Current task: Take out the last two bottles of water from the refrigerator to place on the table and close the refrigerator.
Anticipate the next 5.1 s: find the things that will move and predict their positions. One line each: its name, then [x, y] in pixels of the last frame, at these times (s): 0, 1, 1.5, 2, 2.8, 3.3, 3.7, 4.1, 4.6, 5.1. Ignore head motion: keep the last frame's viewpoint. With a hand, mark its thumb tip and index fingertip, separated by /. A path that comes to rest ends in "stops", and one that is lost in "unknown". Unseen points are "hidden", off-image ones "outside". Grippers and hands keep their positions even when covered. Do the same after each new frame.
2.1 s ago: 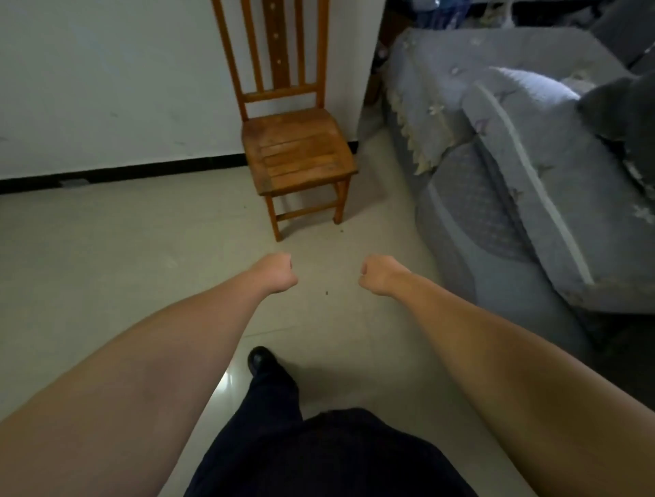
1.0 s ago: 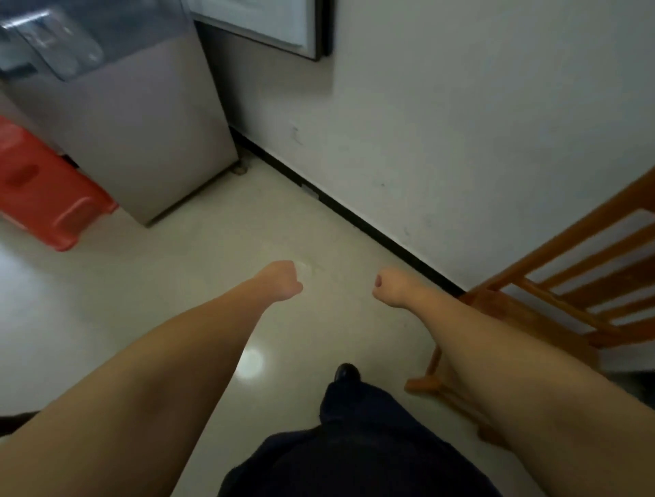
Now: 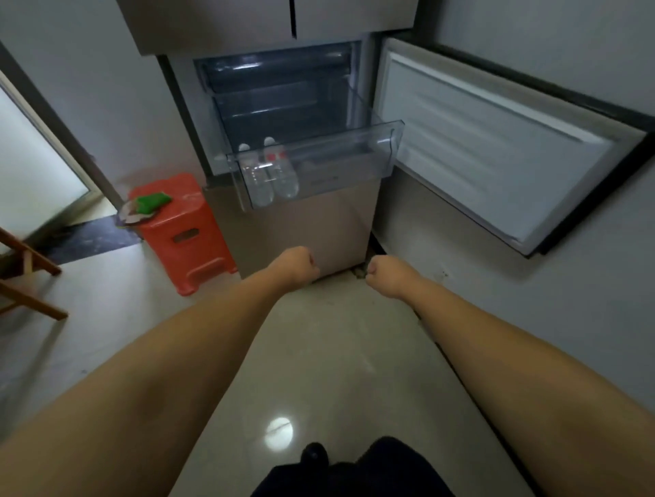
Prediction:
clear water bottle with red and white label: [255, 177] [255, 177] [256, 172] [263, 165] [302, 110] [345, 126] [396, 244] [458, 393] outside outside
clear water bottle with red and white label: [280, 170] [280, 170] [278, 165] [295, 153] [351, 109] [388, 166] [439, 301] outside outside outside
left hand: [314, 266]/[309, 271] [270, 159]/[253, 154] [268, 157]/[255, 162] [274, 154]/[265, 159] [300, 76]/[313, 94] [354, 97]/[366, 118] [424, 227]/[412, 247] [503, 419]/[477, 410] outside outside
right hand: [370, 277]/[375, 285] [281, 142]/[288, 146] [261, 158]/[274, 159] [293, 126]/[298, 137] [352, 71]/[344, 92] [395, 123]/[381, 140] [470, 270]/[453, 274] outside outside outside

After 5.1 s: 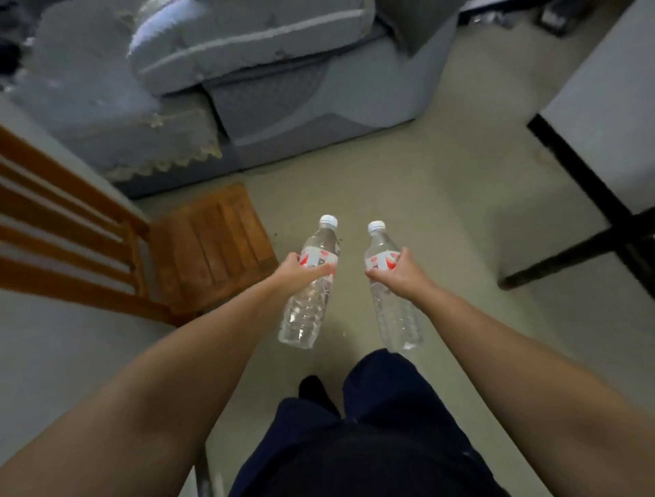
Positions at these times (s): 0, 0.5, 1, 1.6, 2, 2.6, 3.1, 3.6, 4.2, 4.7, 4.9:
clear water bottle with red and white label: [311, 285] [427, 195] [520, 129] [617, 58] outside outside outside outside outside stops
clear water bottle with red and white label: [391, 288] [499, 222] [587, 169] [654, 106] outside outside outside outside outside outside outside
left hand: [339, 261]/[311, 265] [449, 194]/[440, 192] [545, 131]/[527, 132] [646, 63]/[624, 73] outside outside outside outside outside outside outside
right hand: [367, 270]/[391, 256] [479, 199]/[503, 201] [580, 143]/[605, 161] outside outside outside outside outside outside outside outside

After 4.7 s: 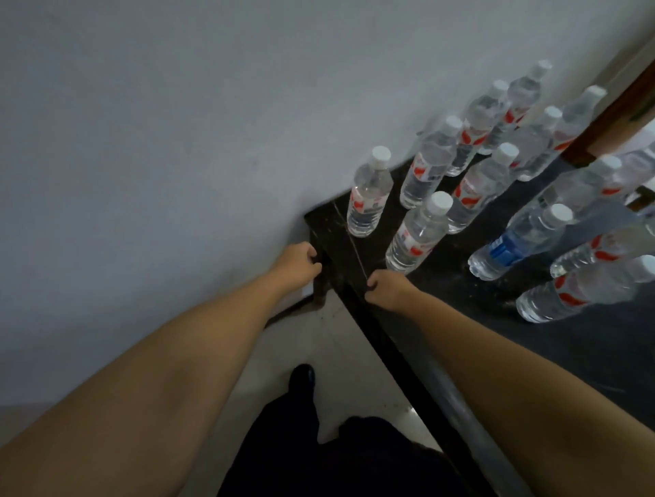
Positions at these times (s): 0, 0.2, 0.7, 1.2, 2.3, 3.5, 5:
left hand: [317, 263]/[312, 255] [302, 317]/[295, 307] [248, 494]/[249, 495] outside unknown
right hand: [367, 295]/[369, 290] [351, 317]/[354, 311] [297, 422]/[299, 408] outside unknown

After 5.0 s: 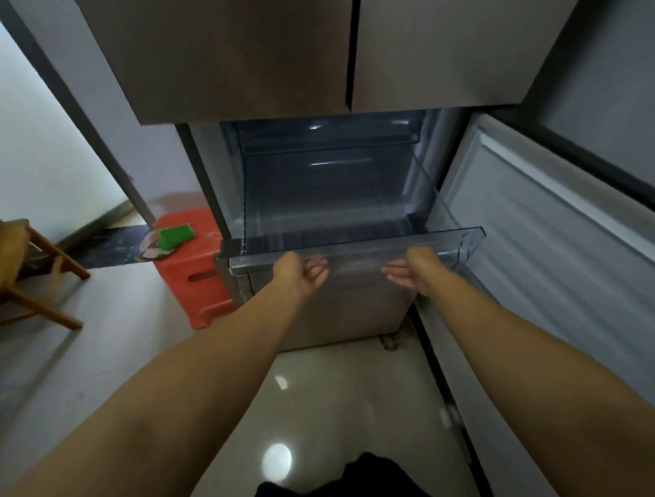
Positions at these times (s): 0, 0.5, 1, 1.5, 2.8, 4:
clear plastic refrigerator drawer: [343, 220] [346, 189] [329, 170] [325, 177] [325, 177] hidden
refrigerator middle door with white lining: [558, 246] [558, 246] [558, 246] [558, 246] [450, 306] [348, 201]
left hand: [305, 270]/[316, 262] [296, 211]/[305, 201] [287, 175]/[289, 171] [337, 182]/[343, 185] [486, 316]/[492, 266] [232, 207]/[240, 160]
right hand: [408, 257]/[403, 254] [383, 201]/[370, 205] [367, 160]/[360, 160] [398, 172]/[389, 174] [534, 353]/[514, 317] [305, 203]/[295, 166]

